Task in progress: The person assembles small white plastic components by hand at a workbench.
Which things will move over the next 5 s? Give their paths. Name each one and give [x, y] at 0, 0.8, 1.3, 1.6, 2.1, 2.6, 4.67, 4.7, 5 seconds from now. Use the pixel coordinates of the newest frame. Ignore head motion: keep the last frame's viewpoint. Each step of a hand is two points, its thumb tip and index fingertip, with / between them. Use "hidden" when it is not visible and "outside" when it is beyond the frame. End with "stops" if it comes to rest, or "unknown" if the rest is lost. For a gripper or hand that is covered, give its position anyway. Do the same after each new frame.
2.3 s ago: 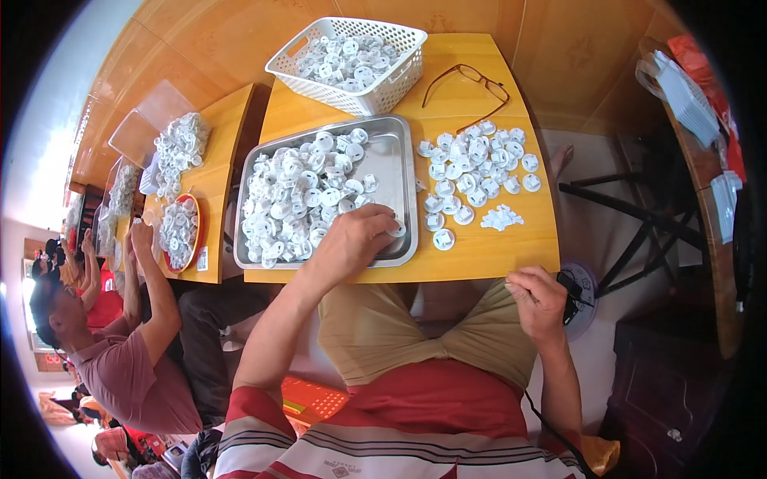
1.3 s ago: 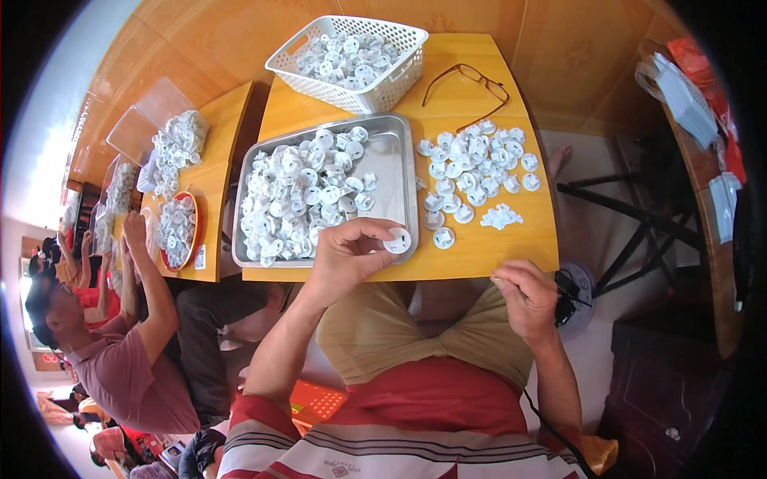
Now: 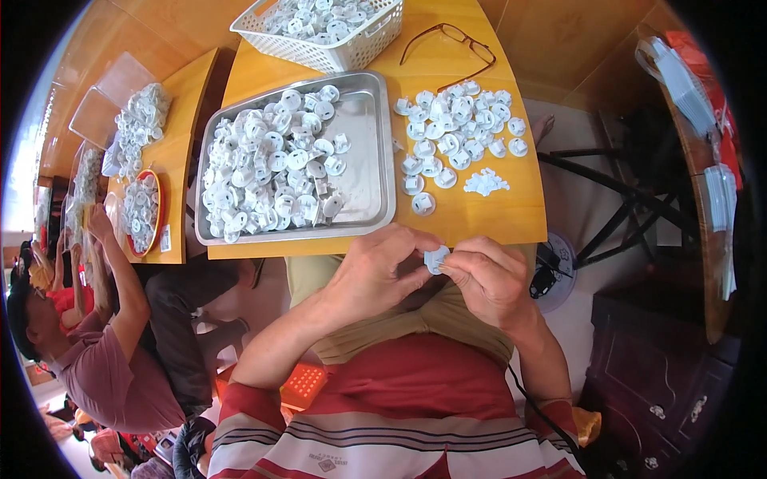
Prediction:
round white plastic component: [436, 259] [436, 267] [433, 273] [438, 275] [444, 280] [440, 283] [428, 93] stops
thin metal pick tool: [447, 265] hidden hidden [447, 277] [457, 278] [458, 282] [493, 266] stops
left hand: [427, 272]/[432, 245] [427, 278]/[438, 256] [427, 279]/[440, 260] [429, 284]/[435, 261] [437, 291]/[440, 269] [433, 293]/[432, 271] [342, 107]/[345, 88] [338, 109]/[341, 89] [326, 111]/[333, 95]
right hand: [446, 266]/[453, 260] [455, 274]/[456, 274] [457, 281]/[455, 277] [451, 278]/[452, 276] [452, 283]/[456, 274] [447, 285]/[450, 278] [494, 261]/[495, 259] stops

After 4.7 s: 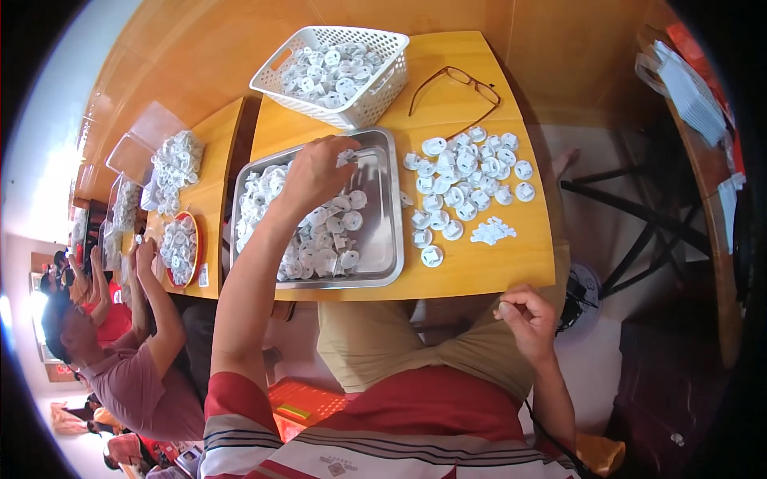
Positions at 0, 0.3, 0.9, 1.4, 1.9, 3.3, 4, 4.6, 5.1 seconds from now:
round white plastic component: hidden hidden hidden hidden hidden [401, 260] [450, 305] [459, 306] [463, 306]
thin metal pick tool: [500, 309] [499, 308] hidden hidden hidden [506, 292] [464, 314] [475, 315] [473, 313]
left hand: [352, 166]/[353, 146] [342, 167]/[348, 150] [343, 164]/[345, 151] [349, 172]/[349, 161] [347, 171]/[349, 163] [375, 252]/[392, 243] [431, 305]/[444, 288] [440, 305]/[453, 291] [448, 307]/[459, 293]
right hand: [500, 305]/[501, 303] [499, 308]/[499, 304] [511, 270]/[514, 263] [513, 252]/[516, 240] [513, 269]/[517, 252] [506, 289]/[508, 285] [458, 314]/[464, 308] [466, 313]/[470, 307] [472, 311]/[473, 307]

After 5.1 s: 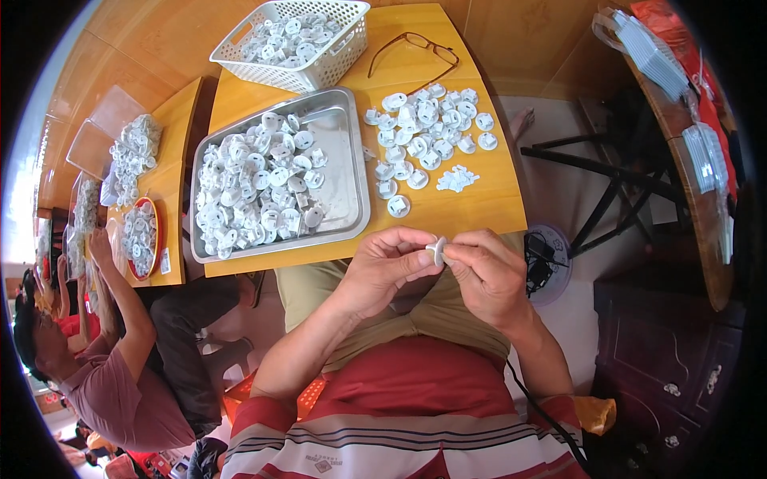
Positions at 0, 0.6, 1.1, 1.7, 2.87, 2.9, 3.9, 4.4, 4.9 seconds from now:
round white plastic component: [439, 251] [442, 258] [445, 264] [447, 266] [446, 259] stops
thin metal pick tool: [451, 257] [463, 263] [464, 265] [465, 266] [467, 273] [467, 274] [471, 260] hidden hidden
left hand: [423, 255]/[432, 240] [427, 261]/[434, 248] [432, 268]/[439, 254] [433, 267]/[441, 255] [430, 258]/[439, 249] [429, 257]/[438, 249] [426, 260]/[433, 250] [430, 266]/[432, 252] [434, 268]/[439, 254]
right hand: [448, 256]/[450, 250] [449, 264]/[457, 256] [451, 267]/[459, 261] [454, 266]/[460, 262] [454, 271]/[457, 256] [454, 271]/[456, 256] [461, 262]/[466, 247] [481, 196]/[481, 177] [445, 209]/[448, 177]

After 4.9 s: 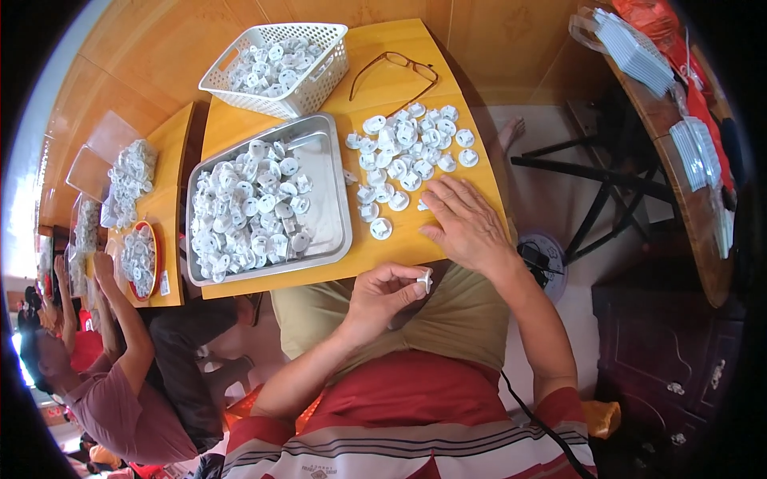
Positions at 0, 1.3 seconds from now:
pile of tiny white plastic inserts: [425, 204] [453, 215]
left hand: [418, 287]/[422, 273] [408, 175]/[413, 159]
right hand: [429, 228]/[430, 196] [473, 242]/[476, 225]

